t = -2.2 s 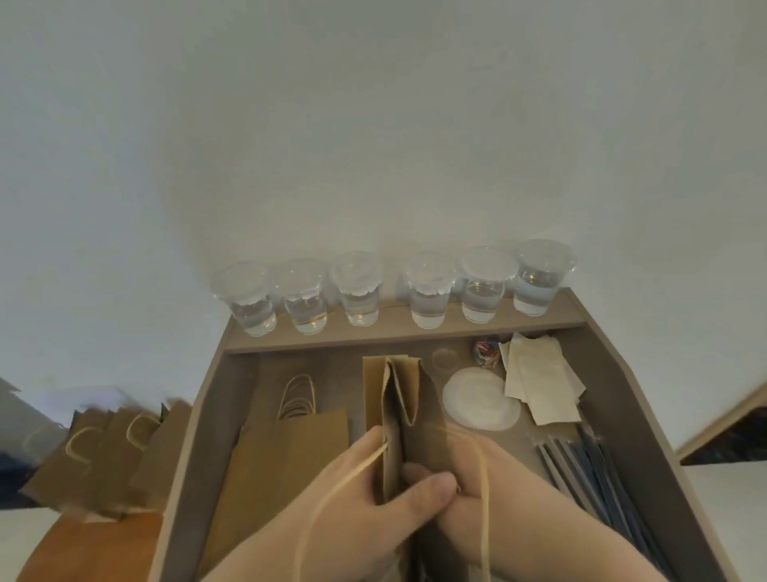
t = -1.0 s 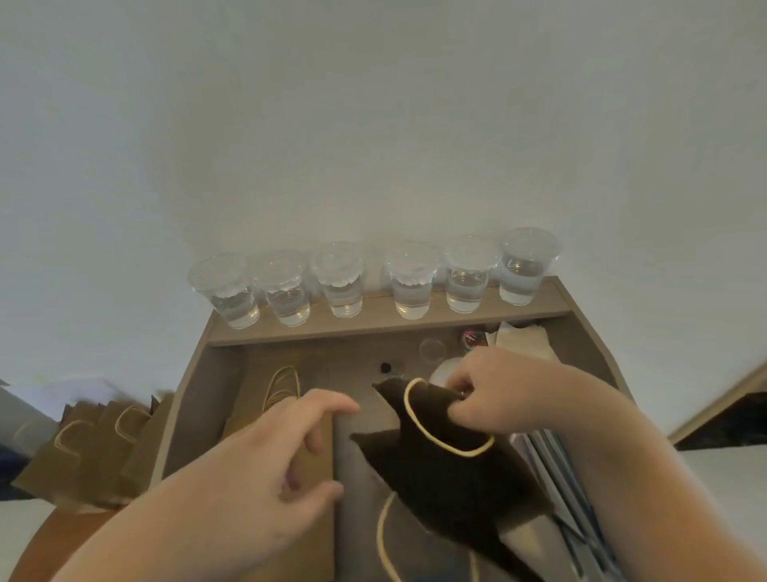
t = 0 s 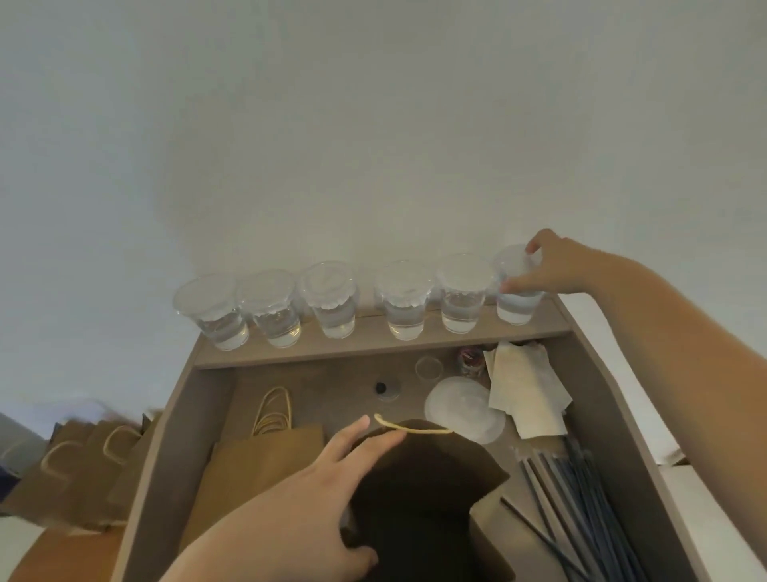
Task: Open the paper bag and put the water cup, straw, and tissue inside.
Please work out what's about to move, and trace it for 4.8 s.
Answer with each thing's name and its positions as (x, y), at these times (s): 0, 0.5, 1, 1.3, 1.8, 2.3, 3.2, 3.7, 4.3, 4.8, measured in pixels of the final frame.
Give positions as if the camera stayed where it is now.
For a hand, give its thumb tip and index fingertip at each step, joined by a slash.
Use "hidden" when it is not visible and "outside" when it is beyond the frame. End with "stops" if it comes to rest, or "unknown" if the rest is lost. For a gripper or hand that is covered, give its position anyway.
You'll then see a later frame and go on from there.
brown paper bag: (425, 510) (422, 518) (389, 578) (366, 569) (369, 561) (391, 509) (395, 549) (405, 529) (428, 519) (423, 519)
lidded clear plastic water cup: (520, 286) (551, 252) (381, 489) (382, 494) (401, 509) (405, 511) stops
wrapped black straw: (546, 540) (546, 540) (546, 540) (546, 540) (546, 540) (546, 540) (546, 540) (534, 530) (520, 519) (619, 379)
left hand: (387, 562)/(406, 434) (382, 562)/(394, 426) (387, 559)/(409, 441) (396, 532)/(386, 397) (368, 438)/(371, 359) (374, 462)/(368, 367) (363, 470)/(360, 375) (328, 435)/(365, 351) (396, 536)/(384, 401) (404, 570)/(377, 422)
right hand: (499, 290)/(530, 252) (524, 259)/(542, 202) (369, 571)/(355, 428) (372, 568)/(362, 421) (388, 564)/(386, 460) (413, 516)/(400, 476) (408, 581)/(427, 549) (441, 559)/(430, 546) (517, 517)/(519, 515) (598, 381)/(585, 376)

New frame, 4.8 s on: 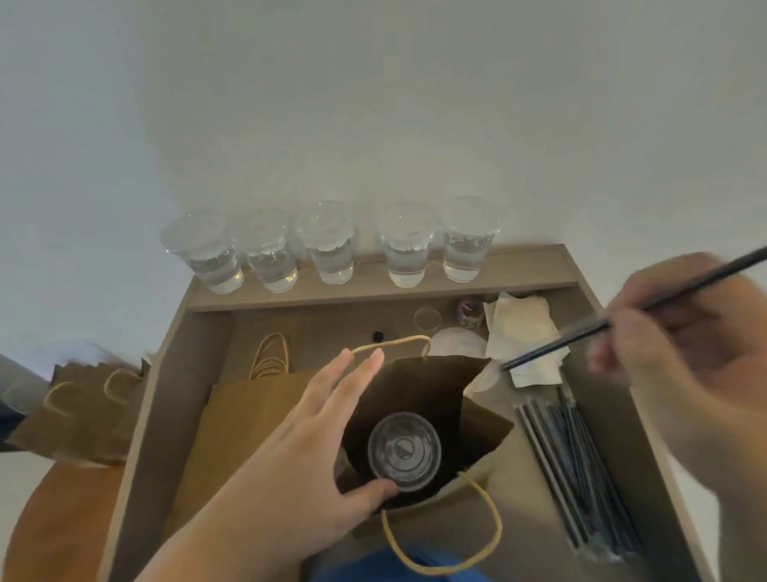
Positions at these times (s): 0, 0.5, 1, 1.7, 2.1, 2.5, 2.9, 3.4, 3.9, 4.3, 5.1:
brown paper bag: (419, 450) (417, 444) (407, 440) (431, 441) (440, 451) (450, 454) (446, 463) (432, 459) (417, 449) (411, 463) (417, 449)
wrapped black straw: (641, 308) (420, 404) (389, 407) stops
white paper tissue: (526, 336) (526, 336) (526, 336) (524, 325) (525, 324) (526, 325) (525, 329) (520, 332) (561, 321) (433, 442) (397, 430)
left hand: (399, 496)/(376, 358) (398, 480)/(374, 347) (384, 477)/(364, 349) (401, 458)/(365, 346) (407, 457)/(367, 351) (417, 459)/(373, 355) (416, 471)/(378, 366) (406, 477)/(380, 370) (399, 485)/(378, 360) (395, 489)/(368, 354) (364, 537)/(356, 471)
right hand: (619, 309)/(601, 308) (471, 400)/(461, 380) (504, 355)/(481, 346) (508, 336)/(525, 330) (526, 330)/(530, 331) (503, 334)/(521, 331) (528, 333)/(522, 349) (528, 333)/(520, 342) (597, 293)/(589, 305) (441, 401)/(429, 407) (477, 489)/(476, 433)

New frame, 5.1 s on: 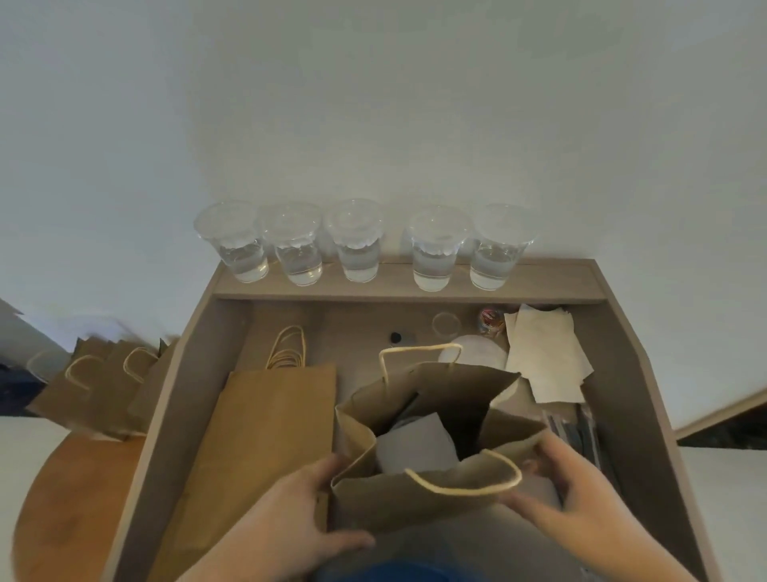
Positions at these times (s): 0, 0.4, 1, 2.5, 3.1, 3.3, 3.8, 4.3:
brown paper bag: (434, 456) (431, 449) (431, 454) (438, 452) (433, 452) (431, 444) (426, 478) (426, 478)
small paper clip: hidden hidden hidden hidden hidden (500, 330) (503, 343) (439, 399)
left hand: (377, 540)/(371, 472) (386, 501)/(373, 461) (375, 437)/(338, 412) (386, 428)/(391, 397) (379, 433)/(391, 385) (379, 428)/(383, 367) (374, 364)/(404, 327) (419, 390)/(421, 387)
right hand: (495, 504)/(495, 446) (482, 494)/(474, 472) (493, 439)/(511, 417) (492, 310)/(497, 323) (504, 318)/(505, 326) (506, 337)/(497, 331) (518, 358)/(509, 333) (443, 417)/(436, 403)

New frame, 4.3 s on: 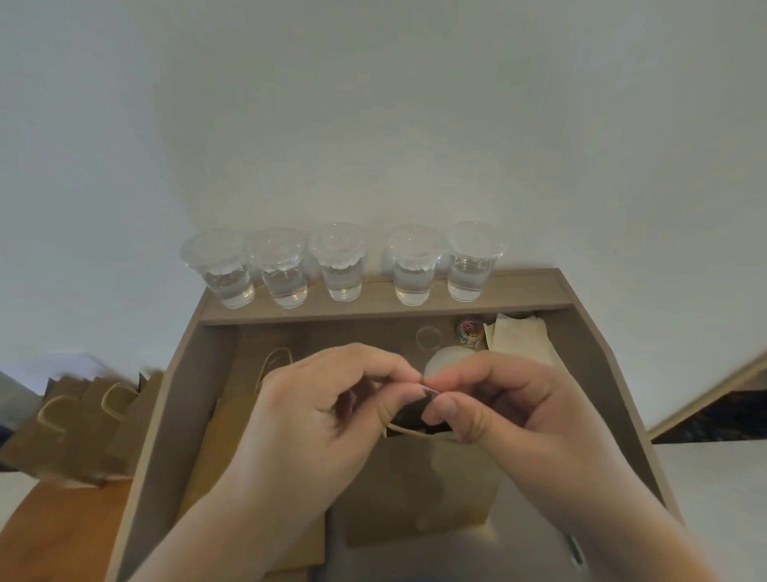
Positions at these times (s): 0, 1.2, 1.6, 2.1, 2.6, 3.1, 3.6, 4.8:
brown paper bag: (417, 486) (417, 486) (417, 486) (417, 486) (428, 468) (423, 475) (421, 481) (397, 491)
small paper clip: (429, 390) (432, 385) (440, 387) (436, 397) (445, 361) (418, 411) (415, 419) (414, 424)
left hand: (411, 383)/(413, 381) (433, 391)/(423, 402) (438, 402)/(438, 379) (427, 390)/(423, 334) (421, 468)/(411, 388) (416, 418)/(415, 415) (410, 424)/(413, 419) (382, 445)/(387, 432)
right hand: (433, 405)/(426, 394) (432, 406)/(426, 370) (452, 386)/(448, 386) (451, 395)/(450, 406) (442, 357)/(446, 365) (419, 408)/(420, 413) (417, 413)/(414, 417) (420, 417)/(410, 426)

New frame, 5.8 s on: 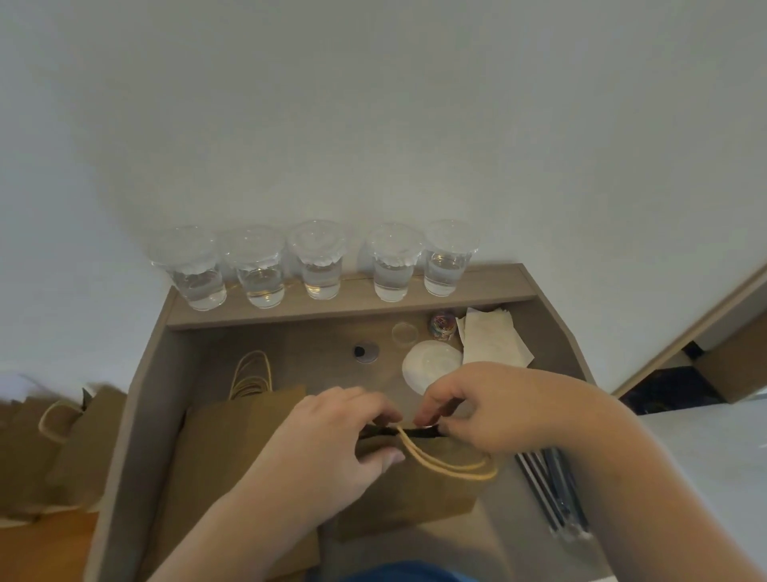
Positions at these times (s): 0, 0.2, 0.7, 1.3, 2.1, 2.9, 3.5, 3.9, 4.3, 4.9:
brown paper bag: (407, 480) (417, 480) (425, 480) (426, 485) (422, 483) (421, 479) (422, 479) (421, 481) (422, 463) (426, 467)
small paper clip: hidden hidden (431, 422) (434, 415) (439, 406) (424, 418) (424, 420) (426, 425) (435, 411) (435, 411)
left hand: (408, 450)/(403, 414) (414, 451)/(410, 417) (421, 423)/(421, 421) (429, 470)/(421, 410) (420, 437)/(417, 420) (423, 424)/(427, 422) (417, 428)/(430, 426) (412, 434)/(421, 431) (376, 466)/(330, 392) (373, 445)/(370, 427)
right hand: (438, 417)/(409, 422) (425, 429)/(412, 422) (427, 414)/(427, 411) (429, 436)/(413, 422) (438, 401)/(432, 404) (424, 415)/(421, 418) (422, 412)/(419, 416) (422, 423)/(416, 425) (451, 363)/(448, 361) (485, 446)/(462, 394)

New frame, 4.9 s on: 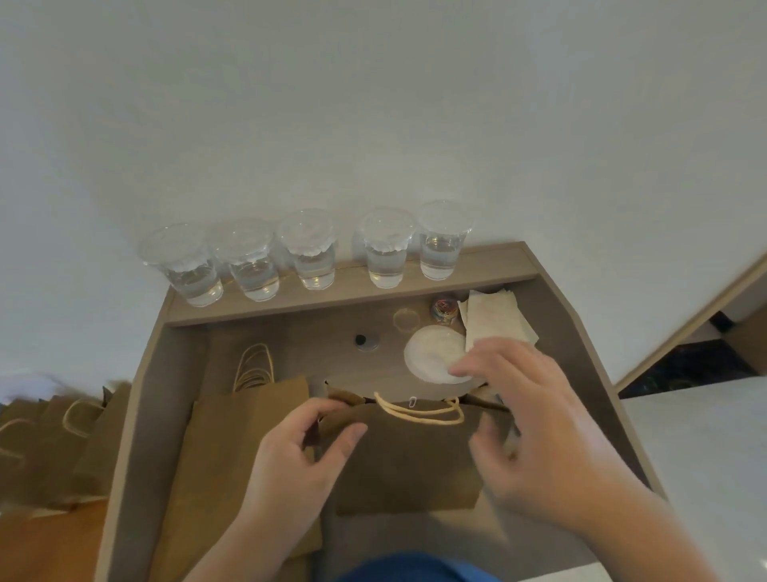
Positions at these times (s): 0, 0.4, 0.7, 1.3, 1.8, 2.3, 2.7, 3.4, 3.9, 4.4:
brown paper bag: (410, 454) (402, 454) (403, 454) (404, 455) (406, 455) (414, 446) (416, 446) (405, 450) (403, 440) (407, 447)
left hand: (359, 433)/(358, 415) (358, 425)/(357, 414) (356, 424)/(359, 416) (358, 427)/(364, 421) (364, 435)/(362, 415) (367, 466)/(355, 440) (360, 465)/(352, 438) (375, 500)/(358, 472) (381, 493)/(360, 462) (372, 470)/(333, 395)
right hand: (468, 431)/(443, 380) (430, 413)/(410, 398) (426, 412)/(408, 406) (416, 415)/(412, 418) (401, 409)/(408, 412) (505, 453)/(517, 416) (481, 443)/(474, 416) (455, 489)/(450, 455) (450, 475)/(445, 447) (458, 461)/(461, 390)

